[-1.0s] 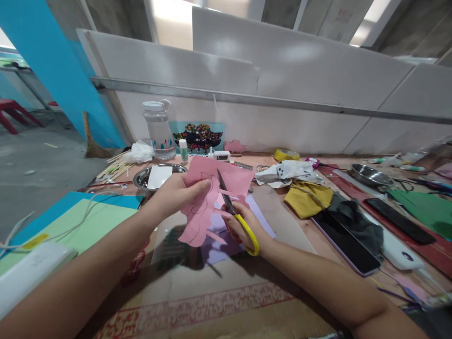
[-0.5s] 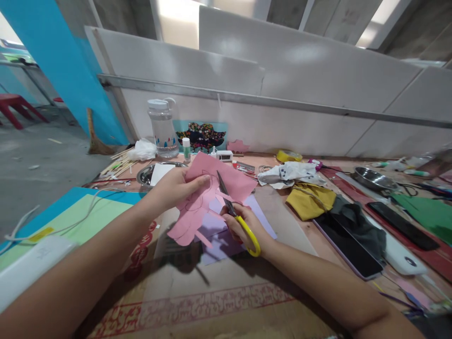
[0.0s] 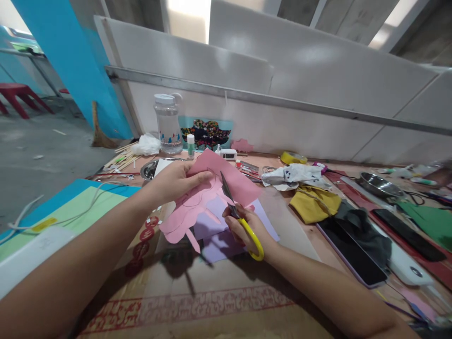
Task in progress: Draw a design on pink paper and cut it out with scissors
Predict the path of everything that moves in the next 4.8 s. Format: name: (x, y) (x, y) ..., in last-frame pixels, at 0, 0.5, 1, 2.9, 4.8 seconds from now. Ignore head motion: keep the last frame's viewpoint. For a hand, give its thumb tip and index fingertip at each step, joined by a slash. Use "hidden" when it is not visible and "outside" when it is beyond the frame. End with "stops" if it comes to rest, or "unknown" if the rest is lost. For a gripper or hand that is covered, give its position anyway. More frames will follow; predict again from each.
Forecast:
pink paper with drawn design: (203, 196) (200, 197) (198, 198) (188, 201) (192, 211)
left hand: (215, 174)/(199, 186) (212, 172)/(198, 185) (208, 172)/(197, 185) (200, 174)/(188, 184) (208, 186)/(194, 196)
right hand: (224, 218)/(225, 220) (222, 218)/(224, 222) (220, 220)/(224, 223) (233, 230)/(217, 227) (230, 224)/(220, 226)

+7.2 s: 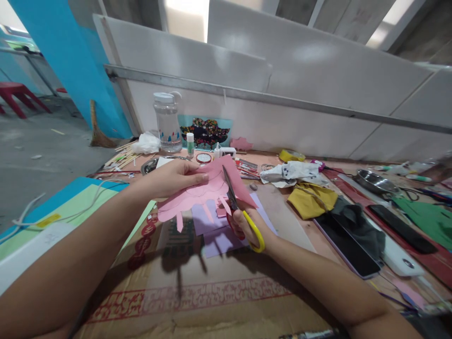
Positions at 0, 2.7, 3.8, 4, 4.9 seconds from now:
yellow and red handled scissors: (237, 210) (232, 212) (250, 193) (258, 186) (288, 199)
pink paper with drawn design: (198, 194) (187, 200) (188, 206) (192, 211) (192, 208)
pink paper offcut: hidden hidden (229, 200) (239, 200) (239, 200)
left hand: (212, 180)/(197, 186) (202, 188)/(186, 192) (206, 196)/(191, 197) (206, 205)/(194, 204) (205, 205)/(195, 203)
right hand: (232, 211)/(221, 209) (224, 215)/(218, 211) (234, 194)/(231, 190) (257, 189)/(254, 180) (272, 192)/(270, 183)

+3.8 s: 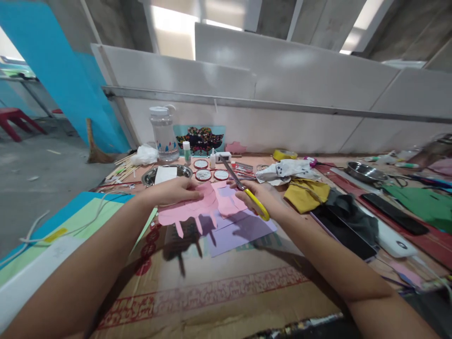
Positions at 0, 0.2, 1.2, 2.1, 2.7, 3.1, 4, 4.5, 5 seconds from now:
yellow and red handled scissors: (245, 190) (254, 185) (283, 195) (284, 187) stops
pink paper with drawn design: (189, 207) (193, 213) (193, 211) (196, 211) (206, 214) stops
pink paper offcut: (227, 200) (237, 198) (237, 198) (258, 147) (228, 180) (217, 190) (245, 182) (227, 192) (225, 186)
left hand: (205, 197)/(191, 201) (206, 207)/(195, 208) (206, 207)/(196, 207) (206, 204)/(197, 205) (230, 192)/(228, 174) (214, 180)/(210, 193) (216, 192)/(214, 183) (227, 186)/(227, 192) (229, 190)/(231, 193)
right hand: (231, 194)/(229, 190) (254, 188)/(251, 180) (269, 190)/(266, 181) (265, 168)/(261, 176) (214, 179)/(215, 189) (229, 179)/(211, 168) (246, 173)/(247, 176) (226, 196)/(208, 178) (221, 185)/(214, 172)

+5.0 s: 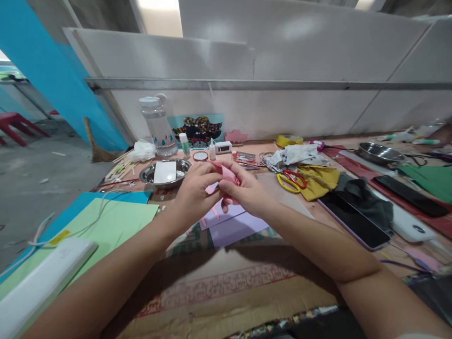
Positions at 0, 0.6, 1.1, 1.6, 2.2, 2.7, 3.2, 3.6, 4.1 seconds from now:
yellow and red handled scissors: (287, 178) (287, 178) (287, 178) (287, 178) (287, 178) (291, 181) (288, 173) (279, 156) (269, 162)
pink paper with drawn design: (209, 216) (197, 204) (199, 204) (208, 193) (231, 154) (214, 141) (209, 145) (211, 149) (233, 170)
pink paper offcut: (223, 180) (263, 164) (255, 152) hidden hidden hidden hidden hidden hidden
left hand: (228, 184)/(231, 186) (199, 210)/(192, 200) (197, 206)/(199, 194) (203, 190)/(203, 192) (212, 170)/(219, 164) (216, 146)/(210, 159) (213, 150)/(205, 163) (215, 155)/(206, 173) (236, 174)/(224, 184)
right hand: (218, 179)/(211, 165) (260, 136)/(252, 147) (245, 157)/(247, 146) (324, 130)/(299, 138) (246, 149)/(249, 158) (285, 171)/(282, 167) (296, 176)/(288, 164) (275, 172)/(266, 157) (248, 176)/(255, 160)

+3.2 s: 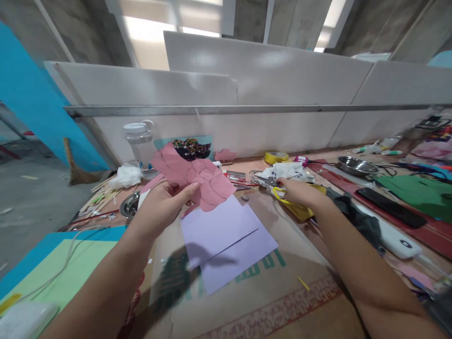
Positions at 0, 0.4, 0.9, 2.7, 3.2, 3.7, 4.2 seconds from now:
yellow and red handled scissors: (278, 192) (268, 185) (257, 197) (236, 228) stops
pink paper with drawn design: (196, 176) (197, 182) (222, 203) (176, 168) (207, 175) (212, 177) (211, 171)
left hand: (200, 183)/(192, 195) (202, 188)/(193, 208) (225, 208)/(214, 218) (200, 189)/(190, 201) (202, 189)/(189, 206) (202, 191)/(187, 212) (203, 191)/(190, 212)
right hand: (286, 195)/(278, 183) (264, 202)/(255, 183) (237, 211)/(243, 191) (227, 234)/(223, 230) stops

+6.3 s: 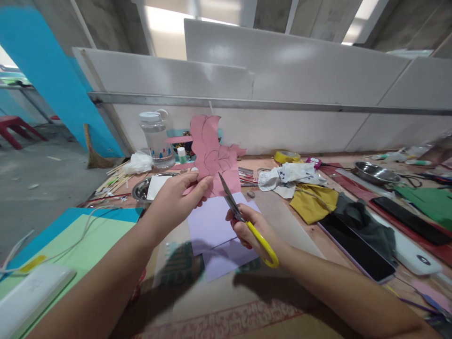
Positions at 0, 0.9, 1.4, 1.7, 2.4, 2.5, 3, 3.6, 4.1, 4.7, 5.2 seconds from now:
pink paper with drawn design: (213, 156) (209, 156) (206, 157) (207, 157) (211, 160) (211, 161) (210, 162) (209, 162) (208, 162) (209, 167) (211, 179)
left hand: (212, 179)/(198, 199) (213, 178)/(199, 199) (214, 179)/(199, 201) (213, 179)/(196, 201) (218, 183)/(202, 204) (218, 183)/(203, 205) (220, 183)/(206, 205) (221, 184)/(207, 206) (220, 185)/(206, 207) (182, 156)/(193, 166) (211, 179)/(198, 191)

